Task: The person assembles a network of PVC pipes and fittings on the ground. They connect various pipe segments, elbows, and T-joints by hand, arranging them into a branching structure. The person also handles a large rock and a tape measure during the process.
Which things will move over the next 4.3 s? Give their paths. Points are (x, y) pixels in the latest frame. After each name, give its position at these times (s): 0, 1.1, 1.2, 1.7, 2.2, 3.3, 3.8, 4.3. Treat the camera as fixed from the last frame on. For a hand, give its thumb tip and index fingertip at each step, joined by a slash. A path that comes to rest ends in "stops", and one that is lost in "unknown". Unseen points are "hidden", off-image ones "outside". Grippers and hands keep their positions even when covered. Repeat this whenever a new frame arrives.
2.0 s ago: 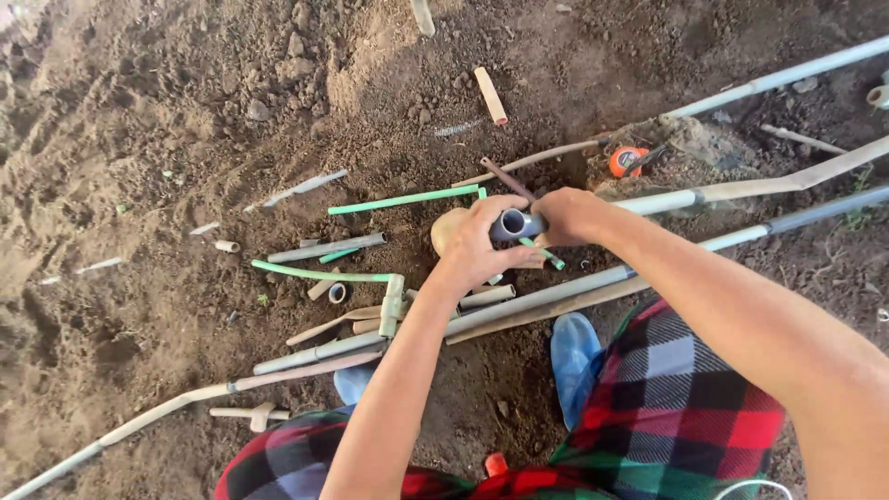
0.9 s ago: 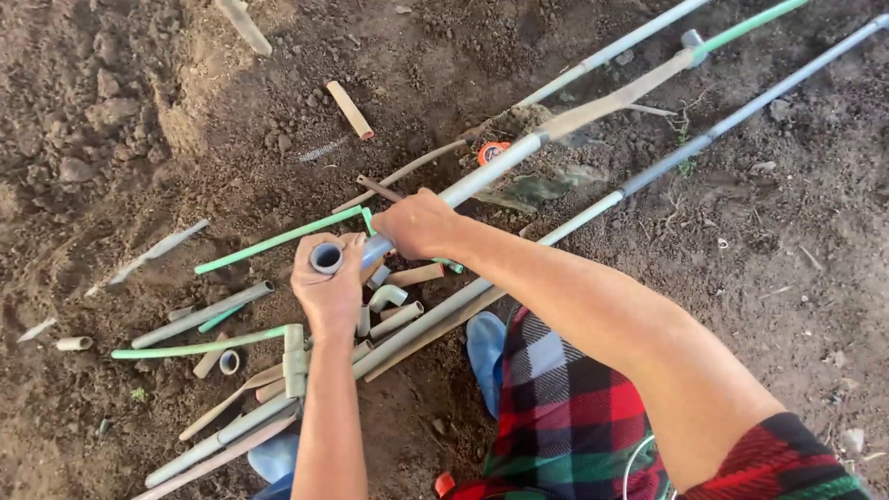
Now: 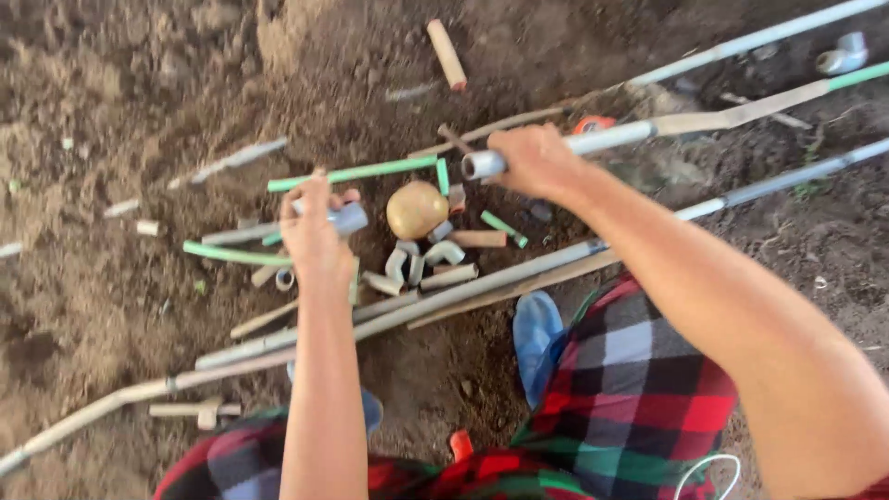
long grey, beige and green pipe assembly: (656, 126) (676, 151) (702, 146) (702, 169) (692, 171) (612, 149) (615, 145) (617, 141)
grey PVC elbow: (344, 218) hidden hidden hidden hidden (328, 281) (343, 252) (343, 252)
off-white stepped pipe coupling: (353, 282) (353, 282) (353, 282) (353, 282) (353, 282) (353, 282) (342, 271) (343, 265)
left hand: (320, 176)/(318, 196) (495, 201)/(485, 192) (483, 203)/(482, 194) (426, 273)/(438, 269) (509, 258)/(513, 258) (319, 289)/(319, 288) (343, 286)/(334, 272) (353, 283)/(333, 269)
right hand: (499, 186)/(500, 165) (514, 181)/(513, 149) (559, 124)/(570, 95) (779, 129)/(771, 141) (747, 132)/(759, 129) (546, 194)/(537, 190) (545, 199)/(539, 193) (543, 178)/(534, 163)

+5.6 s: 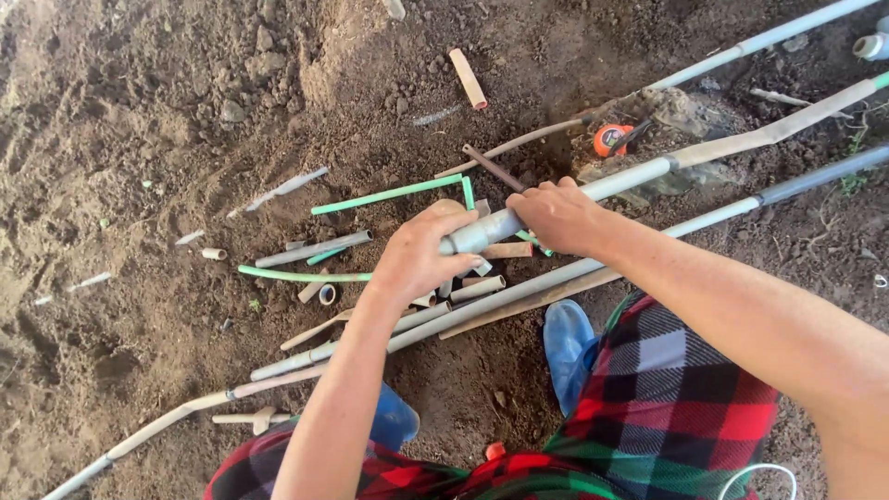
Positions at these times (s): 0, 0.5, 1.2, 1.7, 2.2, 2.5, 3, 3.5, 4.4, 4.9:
long grey, beige and green pipe assembly: (674, 161) (676, 166) (661, 170) (661, 171) (657, 161) (651, 166) (641, 170) (620, 178) (690, 124) (682, 128)
off-white stepped pipe coupling: (475, 235) (477, 242) (464, 234) (467, 246) (464, 241) (461, 248) (428, 258) (420, 260) (531, 209) (516, 213)
left hand: (479, 268)/(478, 219) (471, 275)/(465, 229) (466, 278)/(431, 220) (475, 262)/(452, 239) (471, 250)/(451, 240) (478, 254)/(465, 245) (474, 230)/(490, 238) (433, 251)/(442, 242) (548, 193)/(556, 189) (503, 211)/(494, 200)
right hand: (540, 223)/(526, 222) (587, 221)/(575, 210) (577, 219)/(550, 215) (579, 223)/(552, 218) (575, 215)/(549, 208) (565, 224)/(547, 218) (526, 221)/(519, 200) (746, 121)/(737, 129) (685, 141)/(699, 144) (569, 205)/(561, 170)

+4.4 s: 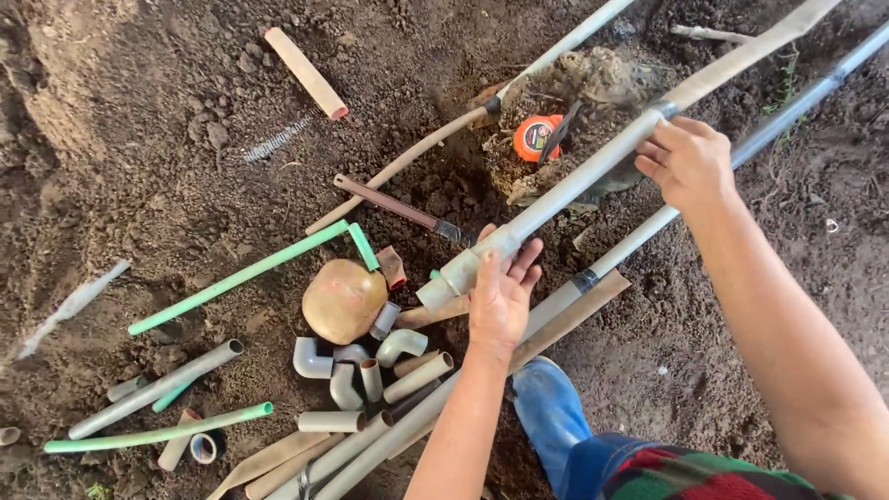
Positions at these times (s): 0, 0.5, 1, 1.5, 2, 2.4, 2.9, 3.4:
long grey, beige and green pipe assembly: (667, 108) (663, 121) (635, 137) (632, 129) (527, 225) (537, 200) hidden hidden
off-white stepped pipe coupling: (467, 269) (444, 276) (438, 305) (444, 303) (463, 279) (484, 239) hidden hidden
left hand: (489, 254)/(494, 233) (429, 288)/(408, 265) (444, 302)/(429, 292) (454, 321)/(428, 295) (412, 359)/(379, 346) (340, 375)/(305, 366) (337, 340)/(300, 318) (190, 397)/(183, 386)
right hand: (653, 128)/(663, 123) (517, 249)/(493, 204) (522, 240)/(505, 240) (555, 219)/(541, 211) (552, 227)/(539, 206) (553, 203)/(541, 179) unknown

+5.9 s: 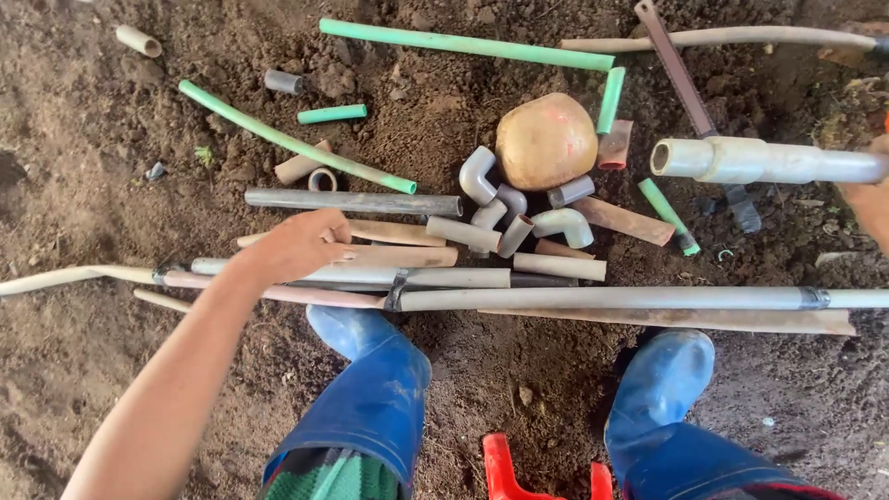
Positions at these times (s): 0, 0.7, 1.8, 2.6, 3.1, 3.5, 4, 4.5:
long grey, beige and green pipe assembly: (847, 167) (825, 150) outside stops
off-white stepped pipe coupling: (725, 160) (722, 140) (749, 138) stops
short tan pipe segment: (393, 256) (441, 215) (526, 268) (542, 266) (532, 260) (532, 275) (531, 280) (463, 218)
left hand: (345, 252)/(350, 250) (387, 236)/(404, 228) (507, 295)/(511, 246) (540, 279)/(531, 252) (532, 277)/(529, 240) (527, 291)/(525, 262) (523, 302)/(512, 265) (452, 244)/(438, 214)
right hand: (841, 166)/(864, 142) (792, 196)/(844, 110) (584, 296)/(577, 248) (560, 282)/(567, 256) (548, 284)/(565, 243) (552, 296)/(559, 258) (557, 300)/(562, 270) (729, 190)/(762, 80)

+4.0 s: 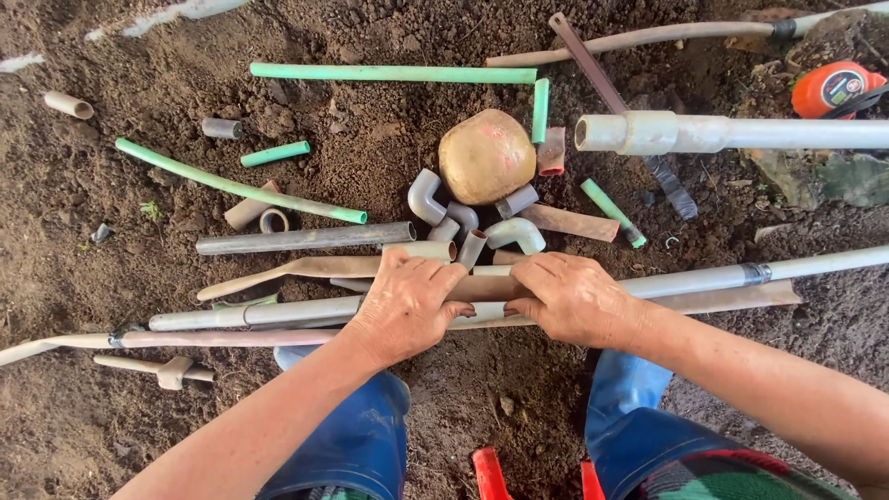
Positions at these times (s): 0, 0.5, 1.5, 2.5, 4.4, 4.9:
long grey, beige and green pipe assembly: (813, 133) (813, 133) (809, 135) (815, 152) (693, 276) outside
off-white stepped pipe coupling: (647, 132) (647, 132) (519, 233) (497, 236) (422, 277) (422, 277)
short tan pipe segment: (486, 287) (416, 236) (386, 242) (384, 243) (373, 247) (373, 247)
left hand: (474, 311)/(461, 277) (403, 264)/(386, 236) (500, 255)/(497, 223) (483, 263)/(464, 228) unknown
right hand: (508, 304)/(510, 274) (638, 182)/(648, 81) (559, 233)/(531, 203) (655, 210)/(649, 195) outside unknown

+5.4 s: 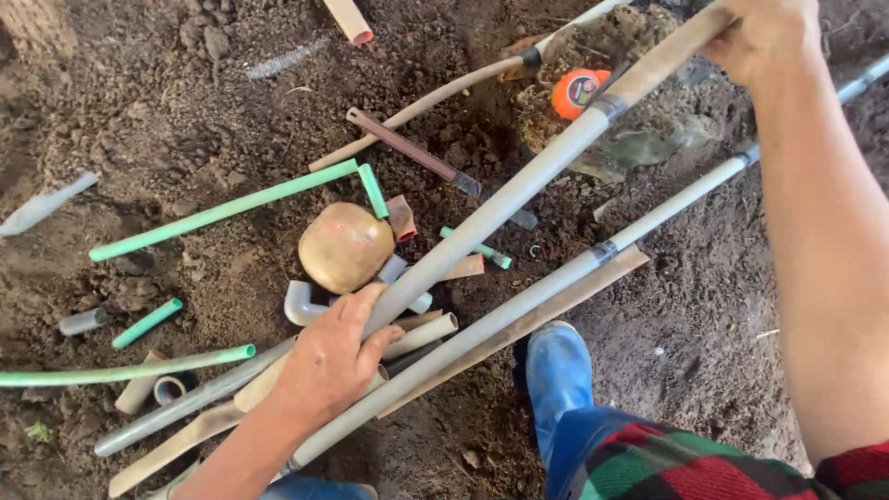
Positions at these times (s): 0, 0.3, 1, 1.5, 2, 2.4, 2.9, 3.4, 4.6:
long grey, beige and green pipe assembly: (607, 107) (531, 170) (518, 165) (549, 102) (572, 95) (579, 99) (506, 167) stops
short tan pipe segment: (261, 386) (261, 386) (294, 365) (291, 373) (283, 375) (283, 376) (281, 374) (287, 371) (289, 379)
left hand: (396, 329)/(379, 284) (388, 314)/(375, 270) (284, 399)/(261, 369) (268, 412)/(251, 389) (267, 407)/(250, 390) (268, 405)/(251, 388) (266, 405)/(248, 388) (268, 408)/(254, 387) (170, 392)/(154, 407)
right hand: (720, 17)/outside (541, 113)/(537, 91) (423, 246)/(410, 218) (422, 193)/(411, 154) (435, 215)/(428, 187) (450, 217)/(442, 202) (517, 127)/(510, 97) (589, 142)/(589, 125) (579, 154)/(582, 123)

